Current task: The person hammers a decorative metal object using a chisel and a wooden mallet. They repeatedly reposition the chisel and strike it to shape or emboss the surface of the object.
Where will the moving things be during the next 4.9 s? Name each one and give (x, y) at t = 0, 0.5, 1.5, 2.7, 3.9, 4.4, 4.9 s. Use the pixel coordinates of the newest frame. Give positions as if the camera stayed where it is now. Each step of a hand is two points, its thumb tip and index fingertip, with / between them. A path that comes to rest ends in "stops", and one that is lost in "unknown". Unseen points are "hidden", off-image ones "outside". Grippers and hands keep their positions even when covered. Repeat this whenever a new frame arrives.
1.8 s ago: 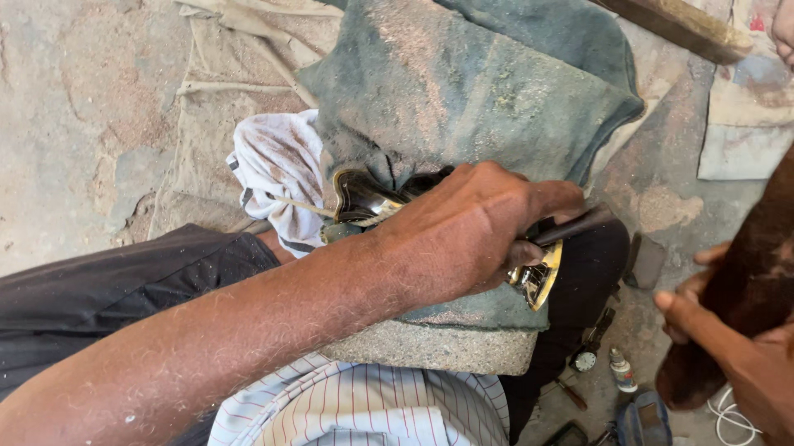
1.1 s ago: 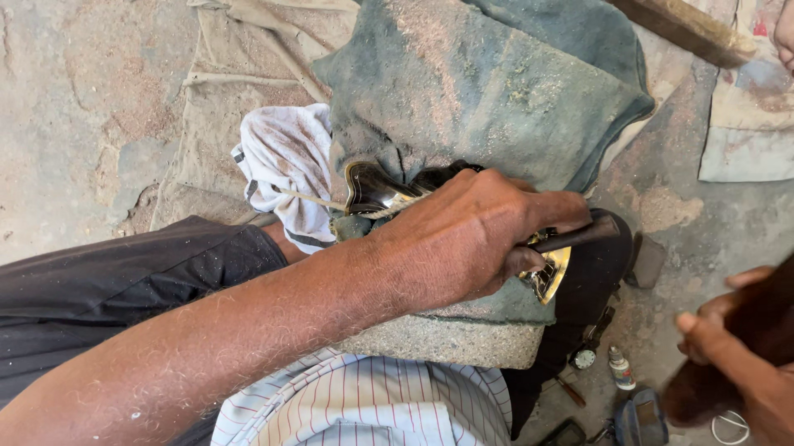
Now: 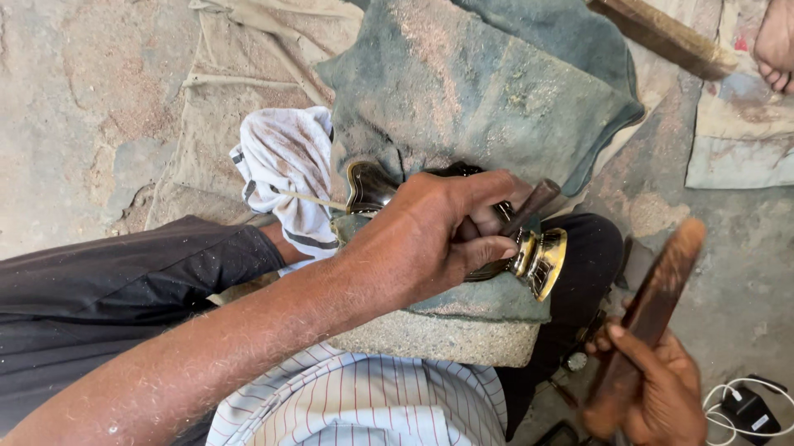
dark metal chisel: (521, 216) (524, 216) (508, 213) (492, 204) (568, 263) (562, 252) (538, 230)
dark wooden mallet stick: (648, 322) (753, 302) (711, 110) (660, 73) (738, 339) (684, 322) (738, 320)
left hand: (511, 247)/(530, 199) (514, 247)/(532, 189) (503, 251)/(511, 205) (507, 240)/(487, 202) (536, 291)/(601, 248) (540, 284)/(599, 232) (526, 275)/(561, 219)
right hand: (621, 330)/(630, 311) (684, 301)/(748, 262) (696, 243)/(685, 198) (710, 188)/(648, 135) (648, 349)/(695, 339) (647, 357)/(684, 341) (663, 339)/(684, 333)

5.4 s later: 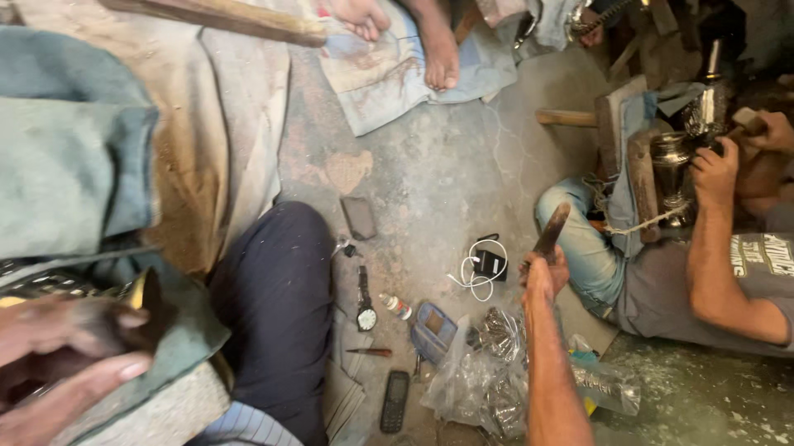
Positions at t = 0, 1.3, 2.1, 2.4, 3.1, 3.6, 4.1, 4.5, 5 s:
dark metal chisel: (87, 341) (32, 267) (28, 254) (15, 254) outside outside outside (32, 252) (83, 256)
dark wooden mallet stick: (546, 242) hidden (299, 139) (241, 182) (159, 126) (99, 89) (134, 96) (276, 162) (382, 198)
left hand: (168, 355)/(163, 329) (55, 313)/(54, 258) (35, 289)/(36, 219) (21, 294)/(11, 235) outside outside (20, 297)/outside (54, 292)/(24, 237) (79, 279)/(90, 226)

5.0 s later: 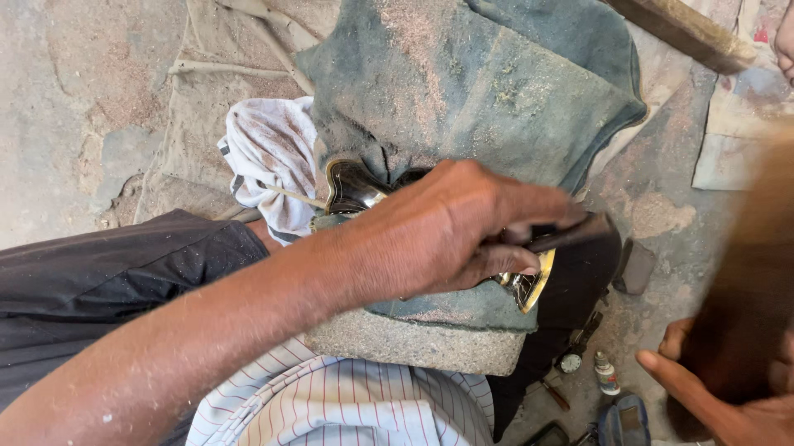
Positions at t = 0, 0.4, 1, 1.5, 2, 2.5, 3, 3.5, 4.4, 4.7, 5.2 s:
dark metal chisel: (558, 238) (557, 265) (558, 262) (547, 213) (540, 213) (492, 193) (515, 197) (510, 194) (309, 282) (310, 277) (326, 271)
dark wooden mallet stick: (744, 297) (707, 406) (668, 342) (727, 409) (761, 192) (747, 142) (731, 80) outside (578, 316) (575, 314) (588, 308)
left hand: (545, 256)/(579, 215) (529, 291)/(596, 255) (524, 282)/(585, 244) (535, 252)/(566, 189) (527, 245)/(547, 194) (504, 232)/(478, 207) (518, 231)/(510, 196) (506, 237)/(513, 183) (322, 317)/(326, 290) (322, 314)/(325, 288) (338, 313)/(340, 282)
right hand: (657, 362)/(683, 347) (618, 390)/(646, 375) (614, 408)/(638, 381) (660, 350)/(677, 338) (684, 316)/(687, 273) (695, 260)/(697, 214) (684, 250)/(690, 208) (682, 333)/(710, 311) (550, 324)/(561, 309) (551, 324)/(562, 307) (562, 318)/(569, 309)

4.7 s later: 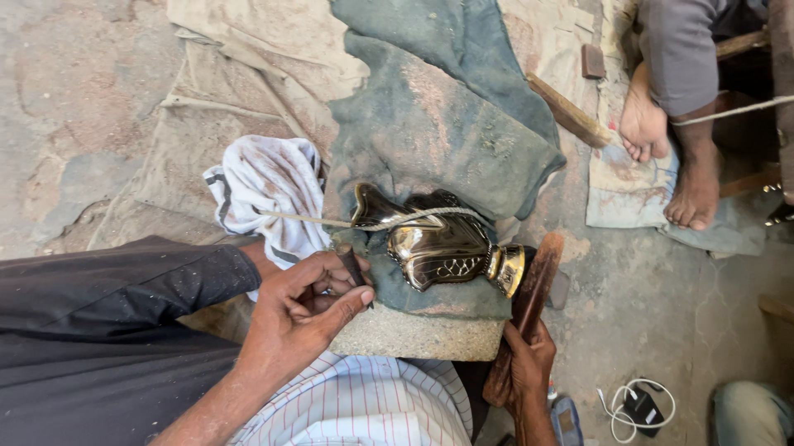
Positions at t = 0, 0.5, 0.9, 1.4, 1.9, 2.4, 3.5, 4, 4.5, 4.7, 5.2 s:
dark metal chisel: (354, 269) (378, 257) (455, 224) (474, 220) (500, 244) (509, 279) (488, 233) (476, 228) (455, 223) (455, 223) (482, 238)
dark wooden mallet stick: (524, 316) (530, 312) (551, 296) (613, 278) (615, 316) (608, 351) (615, 250) (538, 213) (530, 177) (539, 211) (553, 250)
left hand: (365, 298)/(365, 277) (391, 288)/(389, 266) (456, 252)/(456, 209) (469, 251)/(476, 205) (488, 261)/(512, 231) (486, 285)/(528, 266) (484, 254)/(502, 216) (471, 247)/(480, 215) (456, 256)/(454, 210) (459, 256)/(457, 212) (476, 263)/(487, 222)
right hand: (507, 325)/(513, 312) (512, 323)/(517, 315) (525, 313)/(532, 297) (575, 280)/(588, 262) (560, 330)/(570, 316) (539, 373)/(550, 366) (570, 311)/(586, 282) (571, 271)/(566, 240) (591, 240)/(565, 215) (601, 245)/(590, 231) (579, 310)/(580, 273)

